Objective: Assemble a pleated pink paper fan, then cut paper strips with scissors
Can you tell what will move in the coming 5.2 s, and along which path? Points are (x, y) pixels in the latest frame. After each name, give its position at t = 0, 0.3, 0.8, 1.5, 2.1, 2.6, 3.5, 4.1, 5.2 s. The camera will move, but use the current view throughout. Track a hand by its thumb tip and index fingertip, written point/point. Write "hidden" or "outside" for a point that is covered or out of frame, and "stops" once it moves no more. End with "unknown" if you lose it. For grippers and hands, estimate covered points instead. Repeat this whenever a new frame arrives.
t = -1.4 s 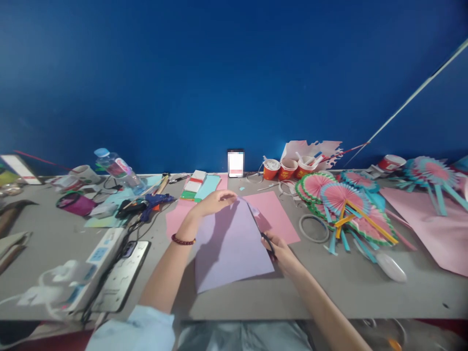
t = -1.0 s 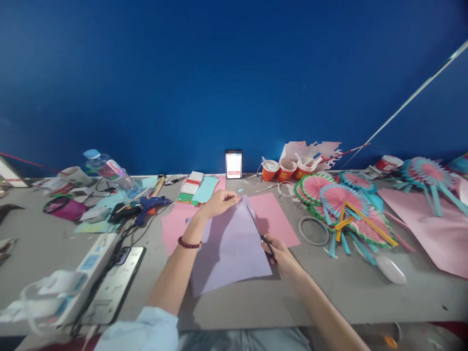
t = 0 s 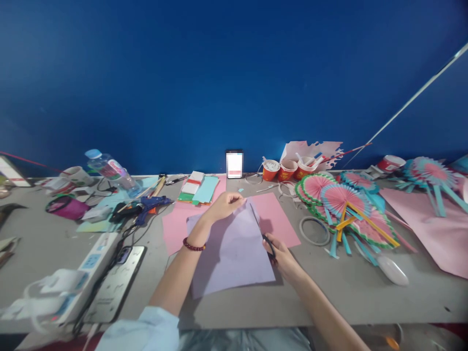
lavender paper sheet: (233, 250) (232, 250) (232, 249) (232, 251) (233, 254) (228, 245) (220, 249) (211, 224) (210, 224)
left hand: (247, 199)/(240, 208) (247, 199)/(239, 209) (247, 200)/(240, 209) (249, 202)/(241, 212) (251, 205)/(239, 213) (239, 194)/(237, 203) (221, 212)/(214, 211) (208, 187)/(206, 189) (204, 186)/(203, 187)
right hand: (260, 240)/(261, 247) (260, 240)/(262, 247) (257, 243)/(262, 247) (257, 242)/(264, 246) (258, 240)/(264, 246) (261, 237)/(260, 238) (252, 252)/(261, 242) (257, 245)/(261, 247) (254, 250)/(262, 251)

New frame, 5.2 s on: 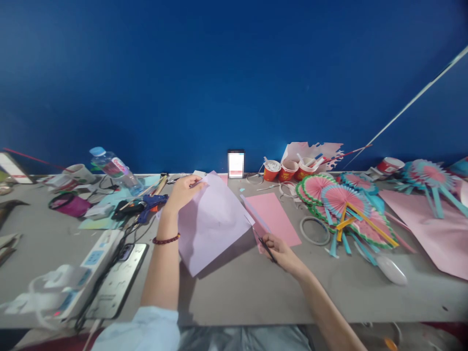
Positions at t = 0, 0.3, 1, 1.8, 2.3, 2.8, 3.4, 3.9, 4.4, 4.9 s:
left hand: (207, 184)/(206, 185) (208, 184)/(206, 186) (207, 184)/(205, 185) (206, 184)/(204, 185) (206, 183)/(203, 185) (205, 183)/(202, 184) (207, 183)/(205, 184) (211, 184)/(208, 186) (214, 184)/(211, 187) (218, 185)/(215, 188)

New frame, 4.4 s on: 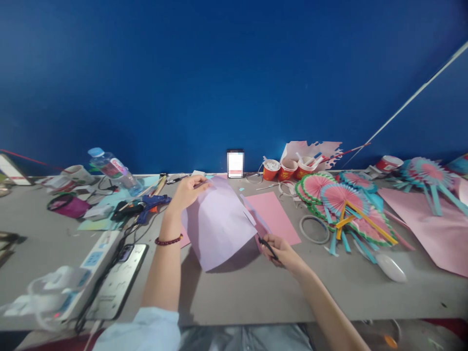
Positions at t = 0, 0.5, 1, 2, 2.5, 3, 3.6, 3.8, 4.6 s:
lavender paper sheet: (216, 222) (220, 223) (222, 225) (222, 224) (221, 225) (221, 225) (223, 224) (221, 225) (226, 231)
left hand: (213, 184)/(210, 187) (217, 184)/(214, 187) (220, 186)/(217, 189) (219, 184)/(216, 188) (219, 184)/(216, 187) (218, 184)/(216, 188) (218, 185)/(216, 188) (218, 184)/(216, 188) (226, 187)/(223, 191)

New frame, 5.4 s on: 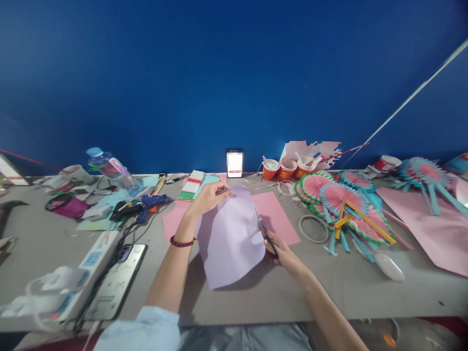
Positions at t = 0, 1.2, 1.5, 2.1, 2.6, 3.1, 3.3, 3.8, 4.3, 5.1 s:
black-handled scissors: (265, 237) (266, 235) (267, 235) (266, 235) (266, 235) (267, 235) (266, 235) (266, 234) (266, 234) (258, 221)
right hand: (259, 240)/(257, 238) (259, 239)/(261, 240) (259, 239)/(263, 241) (260, 238)/(264, 240) (259, 237)/(266, 240) (259, 239)/(266, 239) (260, 238)/(266, 239) (259, 239)/(267, 239) (259, 237)/(267, 239) (252, 223)/(257, 226)

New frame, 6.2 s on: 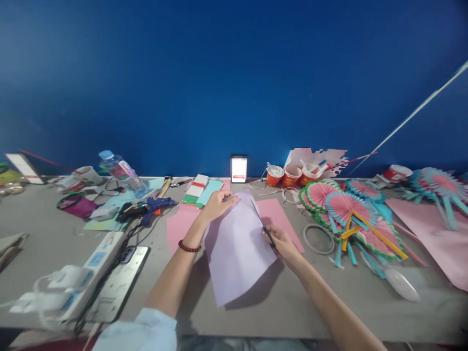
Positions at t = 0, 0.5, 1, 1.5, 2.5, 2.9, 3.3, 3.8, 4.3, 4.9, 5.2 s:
lavender paper sheet: (238, 248) (239, 248) (239, 248) (240, 251) (242, 251) (241, 252) (240, 254) stops
left hand: (240, 196)/(233, 205) (240, 197)/(236, 205) (240, 197)/(234, 206) (245, 200)/(237, 208) (245, 201)/(238, 209) (246, 201)/(239, 209) (247, 203)/(241, 211) (251, 207)/(246, 214) stops

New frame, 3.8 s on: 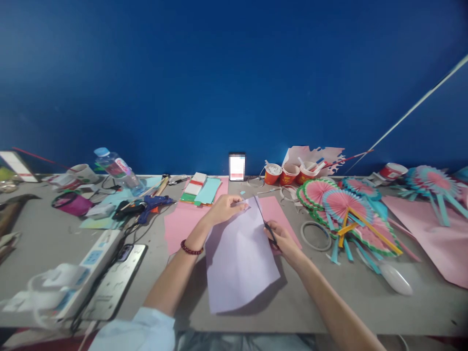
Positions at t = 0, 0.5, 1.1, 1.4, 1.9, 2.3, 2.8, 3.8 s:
lavender paper sheet: (240, 254) (240, 255) (239, 254) (238, 254) (221, 238) (177, 245) (196, 239) (196, 243)
black-handled scissors: (267, 226) (267, 226) (266, 226) (265, 226) (269, 221) (276, 216) stops
left hand: (248, 205)/(243, 212) (250, 205)/(243, 213) (248, 204)/(243, 211) (247, 204)/(242, 211) (216, 198)/(216, 202) (194, 196)/(189, 200) (199, 198)/(205, 201) (210, 207)/(216, 209)
right hand: (260, 229)/(266, 232) (261, 228)/(267, 233) (261, 228)/(267, 233) (261, 227)/(267, 232) (266, 223)/(269, 228) (273, 219)/(276, 223) (278, 224)/(282, 226) (244, 244)/(239, 230)

